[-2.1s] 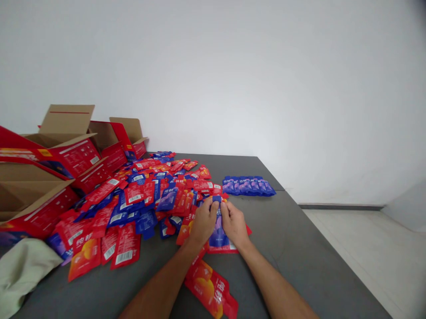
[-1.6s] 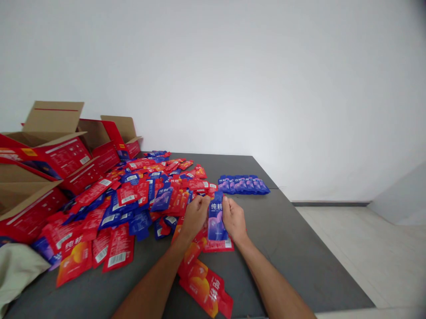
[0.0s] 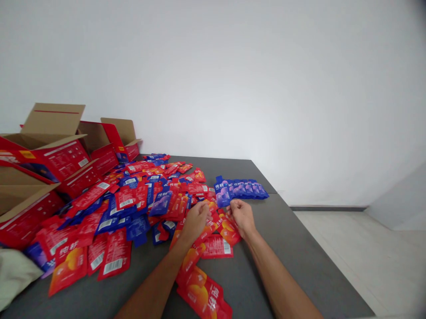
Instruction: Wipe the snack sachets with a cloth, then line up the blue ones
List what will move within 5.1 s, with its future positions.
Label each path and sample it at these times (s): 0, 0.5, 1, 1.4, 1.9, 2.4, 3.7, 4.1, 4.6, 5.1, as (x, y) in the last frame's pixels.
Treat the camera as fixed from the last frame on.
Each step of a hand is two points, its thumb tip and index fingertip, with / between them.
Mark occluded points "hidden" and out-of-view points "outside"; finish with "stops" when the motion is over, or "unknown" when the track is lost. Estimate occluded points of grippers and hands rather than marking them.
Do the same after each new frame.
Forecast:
blue snack sachet: (222, 192) (231, 185) stops
blue snack sachet: hidden hidden hidden hidden hidden (198, 210) (209, 204) (209, 207) (213, 211) (209, 217)
left hand: (208, 205)/(210, 204) (210, 205)/(212, 210) (210, 208)/(213, 214) (207, 210)/(212, 212) (190, 208)/(194, 204) (188, 206)/(185, 204) (205, 203)/(204, 209) (200, 201)/(203, 210) (205, 204)/(205, 214) (201, 201)/(203, 212)
right hand: (231, 202)/(229, 208) (237, 188)/(237, 192) (238, 191)/(240, 191) (236, 192)/(236, 194) (204, 212)/(203, 207) (206, 213)/(206, 221) (217, 201)/(214, 212) (217, 202)/(216, 215) (221, 200)/(220, 212) (218, 202)/(215, 215)

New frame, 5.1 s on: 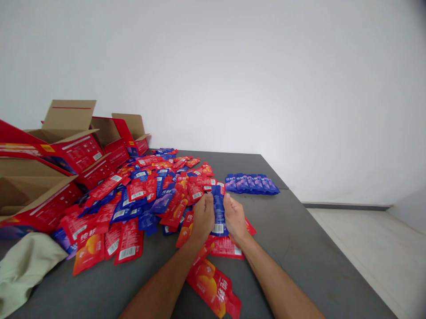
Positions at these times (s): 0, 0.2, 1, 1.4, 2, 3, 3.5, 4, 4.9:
blue snack sachet: (218, 212) (220, 219) (218, 212) (212, 206) (222, 198) (217, 199) (216, 198) (216, 193) (244, 181)
left hand: (209, 195)/(212, 206) (217, 200)/(217, 210) (211, 195)/(213, 206) (204, 192)/(208, 203) (228, 215)/(226, 208) (216, 198)/(219, 197) (214, 198)/(213, 202) (214, 197)/(213, 198) (217, 203)/(217, 199)
right hand: (227, 197)/(224, 210) (226, 196)/(224, 207) (227, 195)/(227, 210) (222, 199)/(219, 210) (234, 194)/(228, 203) (228, 194)/(225, 197) (225, 198)/(223, 203) (226, 200)/(225, 205) (245, 182)/(243, 183)

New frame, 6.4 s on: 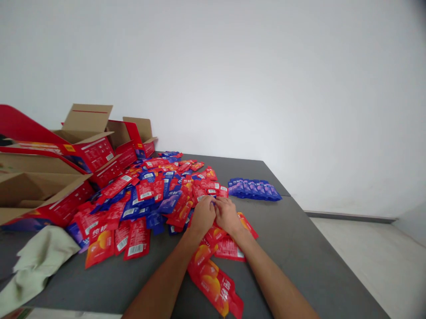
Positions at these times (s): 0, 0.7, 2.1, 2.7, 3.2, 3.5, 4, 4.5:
blue snack sachet: (169, 204) (175, 204) (219, 196) (222, 206) (221, 209) (216, 205) (222, 194) (260, 188)
left hand: (211, 202)/(218, 203) (168, 206)/(173, 197) (222, 206)/(218, 206) (216, 202)/(216, 208) (216, 200)/(215, 209) (210, 196)/(210, 204) (221, 207)/(222, 199) (222, 214)/(225, 204)
right hand: (218, 207)/(212, 204) (179, 202)/(177, 210) (222, 203)/(226, 208) (229, 201)/(230, 212) (228, 201)/(226, 212) (223, 205)/(222, 210) (229, 204)/(226, 201) (266, 193)/(268, 193)

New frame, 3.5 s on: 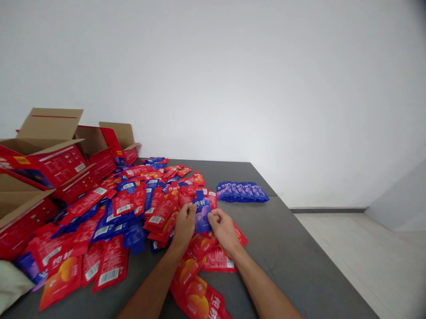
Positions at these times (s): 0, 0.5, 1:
blue snack sachet: (202, 213) (209, 200) (247, 191)
left hand: (196, 204)/(196, 213) (207, 215)/(209, 205) (209, 221)/(213, 211)
right hand: (209, 212)/(208, 218) (215, 211)/(213, 208) (252, 195)/(255, 195)

